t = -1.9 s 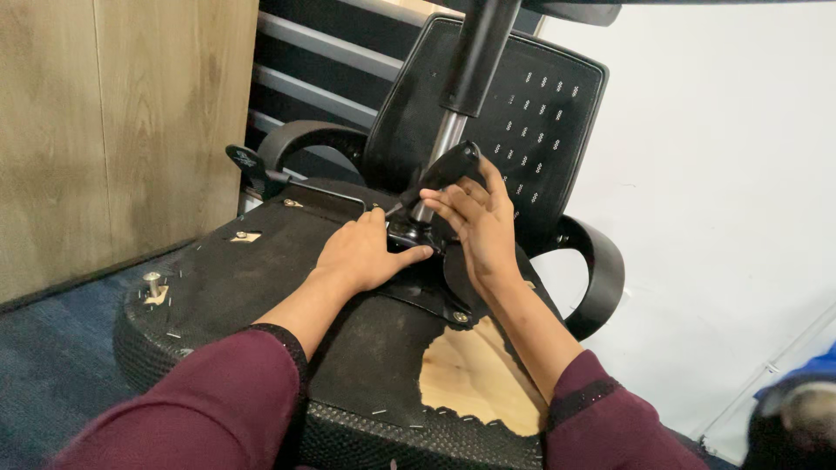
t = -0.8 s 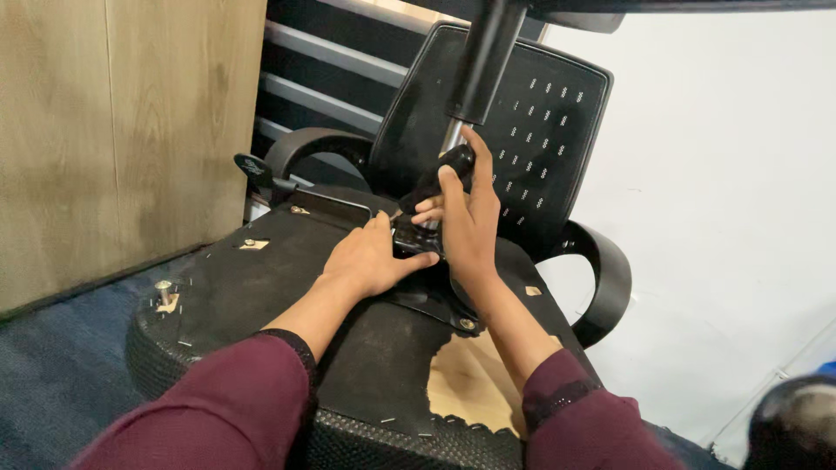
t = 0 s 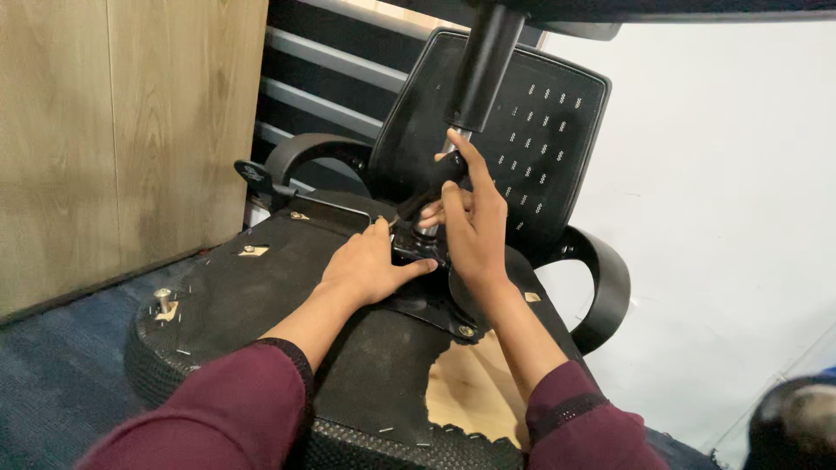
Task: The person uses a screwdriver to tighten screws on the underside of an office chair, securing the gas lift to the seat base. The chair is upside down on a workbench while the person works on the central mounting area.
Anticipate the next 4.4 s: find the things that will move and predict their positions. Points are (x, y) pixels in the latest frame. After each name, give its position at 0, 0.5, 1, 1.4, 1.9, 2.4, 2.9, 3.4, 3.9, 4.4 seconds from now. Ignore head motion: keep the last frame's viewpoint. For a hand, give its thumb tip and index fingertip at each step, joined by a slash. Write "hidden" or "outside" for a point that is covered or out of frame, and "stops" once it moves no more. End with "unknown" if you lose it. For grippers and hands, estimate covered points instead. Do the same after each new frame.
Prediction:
black-handled screwdriver: (426, 192) (429, 191) (426, 197) (427, 191) (428, 189) (429, 183) (425, 176) (429, 187) (437, 208) (433, 193)
right hand: (450, 185)/(452, 132) (447, 193)/(448, 145) (439, 183)/(456, 146) (453, 192)/(463, 133) (446, 182)/(456, 138) (423, 194)/(453, 134) (416, 184)/(441, 142) (443, 183)/(458, 151) (447, 182)/(473, 184) (468, 175)/(461, 165)

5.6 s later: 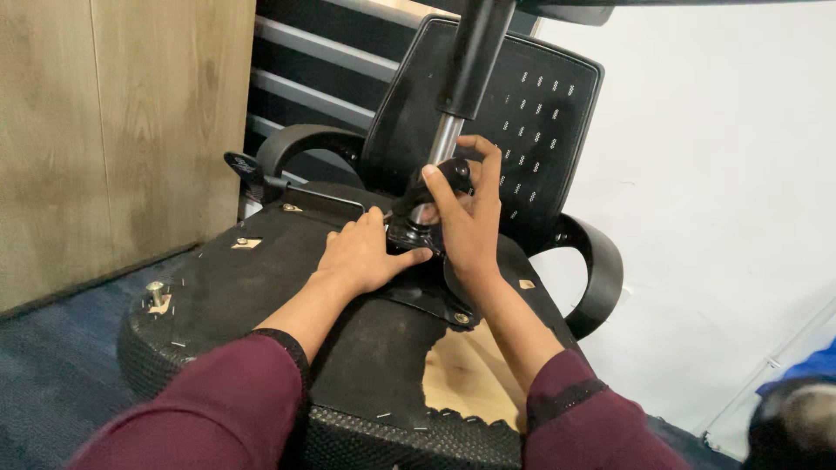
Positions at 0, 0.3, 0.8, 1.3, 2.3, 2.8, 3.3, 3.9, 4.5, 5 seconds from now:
left hand: (429, 258)/(378, 230) (427, 259)/(378, 228) (428, 258)/(378, 225) (427, 257)/(377, 230) (427, 259)/(377, 227) (427, 259)/(374, 219) stops
right hand: (430, 172)/(461, 141) (440, 187)/(455, 135) (436, 173)/(473, 186) (438, 185)/(456, 140) (430, 180)/(472, 165) (433, 184)/(465, 160) (457, 178)/(470, 140) (453, 177)/(467, 144) (465, 177)/(469, 158) (441, 175)/(461, 181)

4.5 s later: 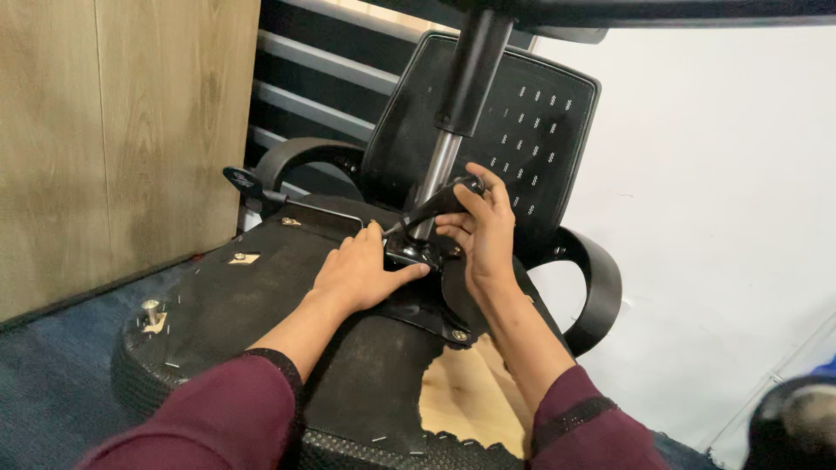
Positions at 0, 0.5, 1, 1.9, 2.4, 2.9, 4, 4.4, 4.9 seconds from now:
right hand: (465, 189)/(469, 169) (441, 188)/(460, 193) (443, 189)/(455, 176) (434, 196)/(442, 195) (450, 195)/(442, 164) (439, 194)/(456, 182) (438, 191)/(469, 188) (430, 199)/(456, 163) (437, 187)/(474, 186)

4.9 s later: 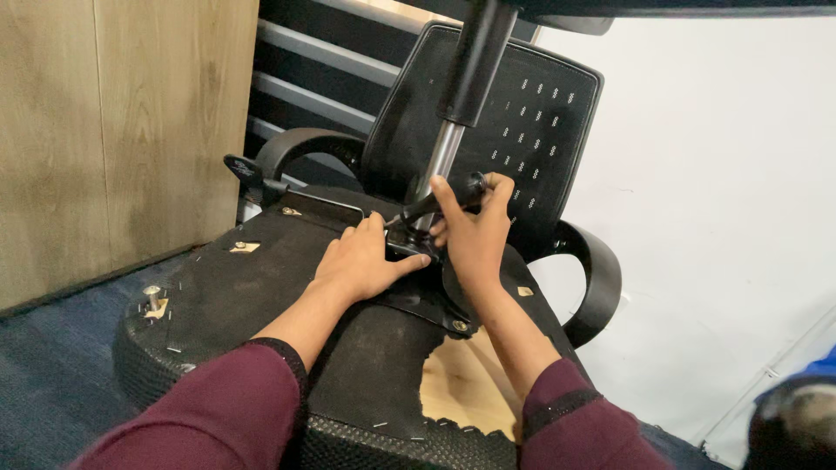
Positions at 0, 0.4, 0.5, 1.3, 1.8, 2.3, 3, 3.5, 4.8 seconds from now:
black-handled screwdriver: (427, 205) (419, 195) (422, 192) (422, 203) (423, 191) (435, 215) (435, 209) (437, 212) (518, 252)
left hand: (426, 264)/(376, 228) (426, 265)/(377, 230) (427, 264)/(376, 227) (426, 263)/(376, 225) (425, 264)/(378, 234) (425, 264)/(372, 218) (406, 267)/(376, 229) (381, 251)/(381, 227) (434, 291)/(442, 281)
right hand: (437, 180)/(475, 180) (430, 191)/(453, 138) (432, 186)/(455, 148) (430, 178)/(462, 164) (443, 190)/(456, 148) (457, 179)/(466, 203) (441, 220)/(447, 210) (448, 219)/(450, 200) (547, 237)/(535, 240)

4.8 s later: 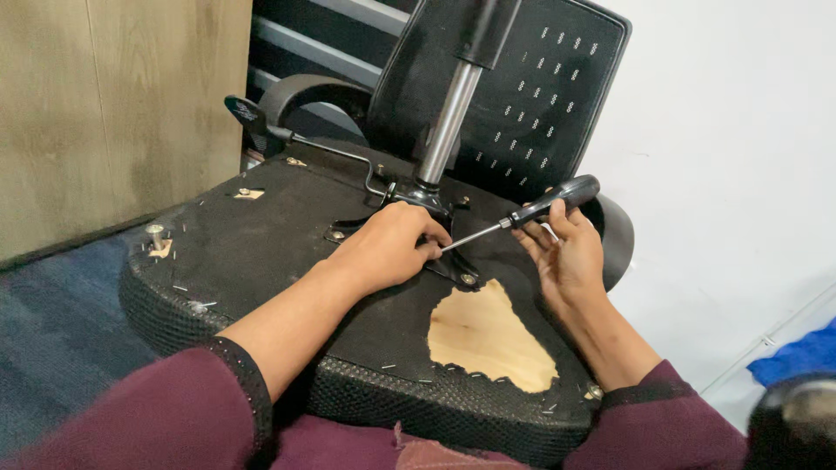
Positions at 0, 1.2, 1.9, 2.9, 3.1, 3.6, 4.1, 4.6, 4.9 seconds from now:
black-handled screwdriver: (526, 213) (527, 201) (505, 175) (507, 170) (509, 170) (507, 170) (510, 181) (510, 185) (507, 175)
right hand: (558, 197)/(545, 200) (531, 190)/(517, 197) (544, 154)/(506, 117) (565, 126)/(543, 88) (563, 122)/(546, 115) (573, 116)/(570, 75) (601, 125)/(575, 93) (581, 112)/(571, 108) (580, 119)/(579, 87)

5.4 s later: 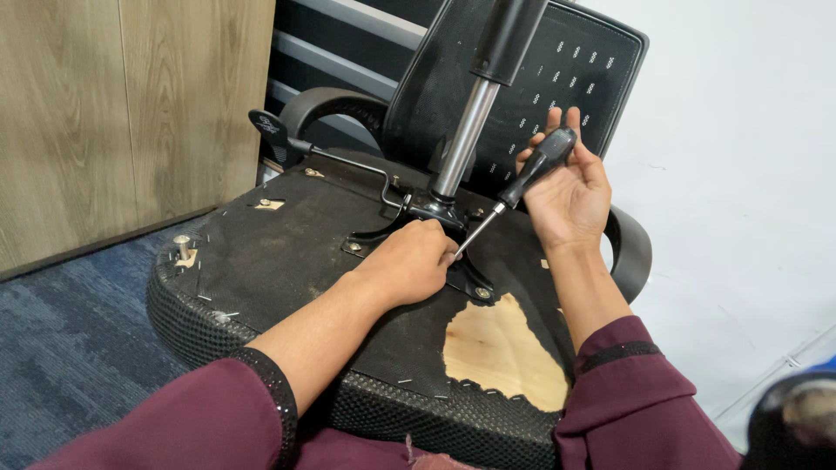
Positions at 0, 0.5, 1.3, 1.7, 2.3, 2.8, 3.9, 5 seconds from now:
right hand: (582, 142)/(576, 110) (582, 128)/(583, 114) (593, 131)/(574, 111) (595, 131)/(585, 123) (570, 135)/(567, 107) (587, 134)/(564, 94) (579, 126)/(540, 107) (570, 123)/(575, 114)

